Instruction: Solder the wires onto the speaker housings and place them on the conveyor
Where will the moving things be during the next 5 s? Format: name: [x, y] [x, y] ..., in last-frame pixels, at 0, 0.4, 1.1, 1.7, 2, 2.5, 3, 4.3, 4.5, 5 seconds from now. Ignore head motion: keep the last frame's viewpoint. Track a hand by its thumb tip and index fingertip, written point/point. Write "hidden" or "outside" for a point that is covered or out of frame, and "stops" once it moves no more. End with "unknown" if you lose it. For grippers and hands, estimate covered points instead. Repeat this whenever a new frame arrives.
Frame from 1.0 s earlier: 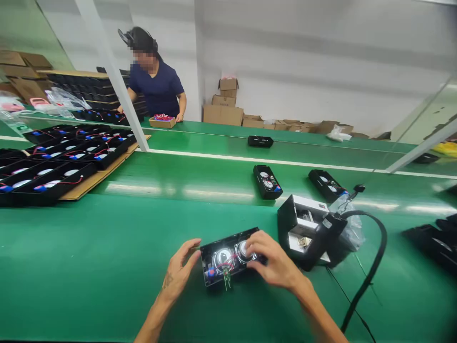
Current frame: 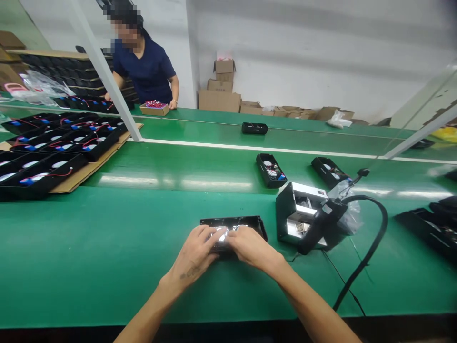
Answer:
black speaker housing: [232, 233] [232, 234] [230, 224] [229, 223] [229, 223] [229, 224] [232, 224] [228, 235] stops
black corded electric screwdriver: [321, 225] [321, 225] [321, 225] [321, 225] [321, 225] [321, 225] [321, 225] [369, 224] [363, 231] [305, 228]
left hand: [214, 251]/[226, 229] [212, 251]/[228, 230] [220, 233]/[225, 212] [220, 230]/[223, 212] [221, 231]/[223, 214] [221, 232]/[222, 216] [220, 241]/[225, 222] [223, 251]/[219, 245] [229, 253]/[219, 246] [231, 252]/[219, 247]
right hand: [234, 241]/[230, 247] [237, 244]/[231, 250] [227, 235]/[222, 226] [225, 231]/[221, 224] [222, 234]/[223, 224] [222, 234]/[223, 224] [223, 240]/[221, 231] [325, 213]/[339, 212] [313, 223]/[326, 214] [265, 225]/[275, 214]

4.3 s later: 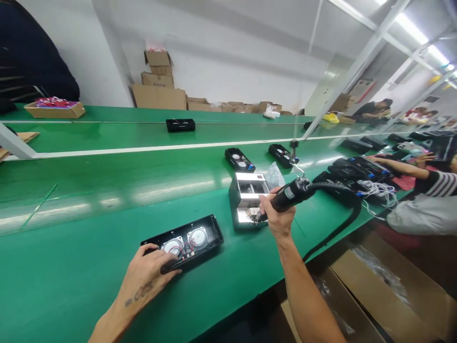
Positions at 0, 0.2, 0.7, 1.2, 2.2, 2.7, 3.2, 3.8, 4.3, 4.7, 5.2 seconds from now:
black speaker housing: [183, 246] [185, 246] [184, 245] [183, 246] [188, 242] [194, 245] stops
black corded electric screwdriver: [287, 197] [282, 206] [240, 219] [231, 220] [304, 199] [286, 218] [251, 218] [246, 217] [230, 228] [271, 225] [302, 200]
left hand: [179, 266]/[174, 261] [186, 266]/[174, 263] [186, 264]/[173, 264] [186, 263]/[172, 264] [188, 262]/[178, 258] [196, 264]/[184, 259] [196, 263]/[184, 261] [196, 262]/[184, 261] [196, 264]/[181, 267] [194, 263]/[181, 261] [194, 262]/[181, 261]
right hand: [260, 196]/[270, 192] [250, 209]/[258, 198] [206, 227]/[215, 212] [202, 226]/[210, 214] [276, 193]/[286, 190] [250, 217]/[258, 209] [220, 222]/[228, 213] [217, 223]/[225, 215] [199, 235]/[207, 233] [239, 223]/[247, 212] [273, 194]/[284, 194]

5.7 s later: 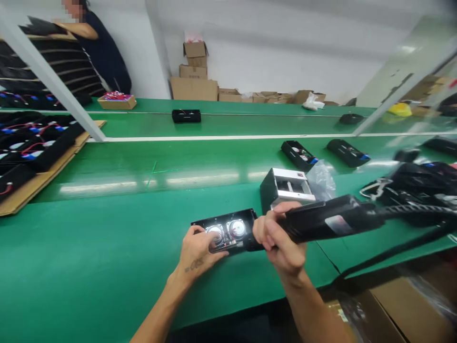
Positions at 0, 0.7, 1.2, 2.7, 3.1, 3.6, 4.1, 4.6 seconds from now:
black speaker housing: [225, 232] [214, 233] [220, 227] [223, 228] [223, 229] [223, 229] [222, 228] [225, 233]
black corded electric screwdriver: [318, 220] [246, 221] [242, 227] [270, 221] [270, 229] [270, 227] [297, 232] [334, 238]
right hand: [268, 220]/[276, 211] [214, 226]/[222, 218] [213, 232]/[219, 223] [238, 224]/[246, 221] [234, 231]/[242, 225] [231, 230]/[240, 223] unknown

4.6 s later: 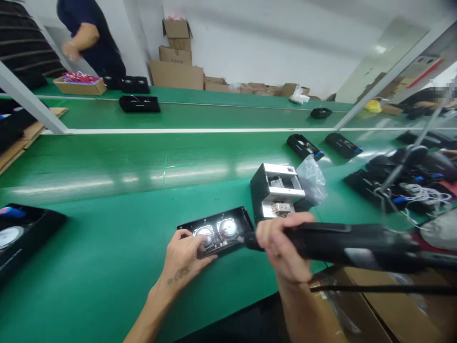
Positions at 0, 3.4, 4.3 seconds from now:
black speaker housing: [216, 234] [204, 234] [207, 229]
black corded electric screwdriver: [336, 245] [255, 229] [246, 228]
left hand: [213, 252]/[206, 243] [211, 247]/[204, 252] [210, 249]/[207, 250]
right hand: [275, 229]/[289, 223] [207, 237]/[217, 229] [205, 237]/[213, 227]

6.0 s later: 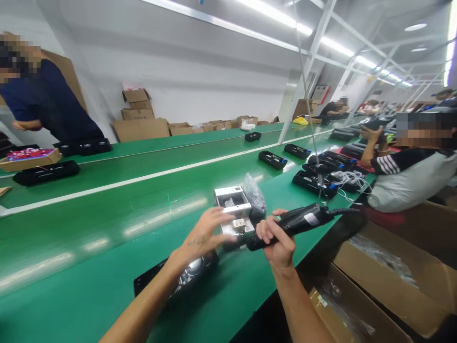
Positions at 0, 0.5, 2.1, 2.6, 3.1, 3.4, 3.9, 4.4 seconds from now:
black speaker housing: [179, 276] [179, 276] [131, 204] [136, 205] stops
black corded electric screwdriver: [294, 223] [288, 221] [239, 221] stops
black speaker housing: hidden hidden hidden outside outside outside [142, 304] [113, 314]

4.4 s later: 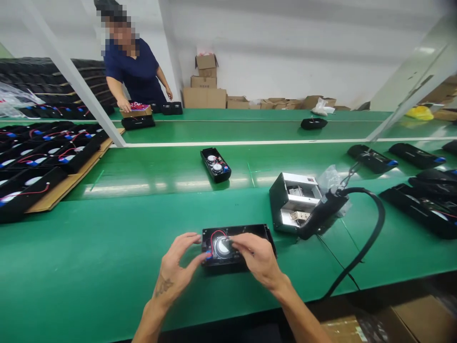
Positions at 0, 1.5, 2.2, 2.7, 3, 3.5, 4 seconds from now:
black corded electric screwdriver: [322, 214] [322, 214] [322, 214] [322, 214] [322, 214] [322, 214] [354, 220]
black speaker housing: [237, 247] [233, 232] [232, 232] [235, 233] [238, 245] [238, 250] [235, 248]
left hand: [203, 253]/[200, 238] [226, 242]/[229, 222] [226, 240]/[228, 222] [226, 246]/[227, 227] [222, 263]/[232, 234] [224, 263]/[234, 254] [233, 264]/[230, 251]
right hand: [237, 243]/[230, 242] [231, 241]/[227, 234] [228, 241]/[226, 232] [229, 248]/[227, 236] [235, 259]/[226, 249] [316, 223]/[345, 215] [325, 213]/[333, 214]

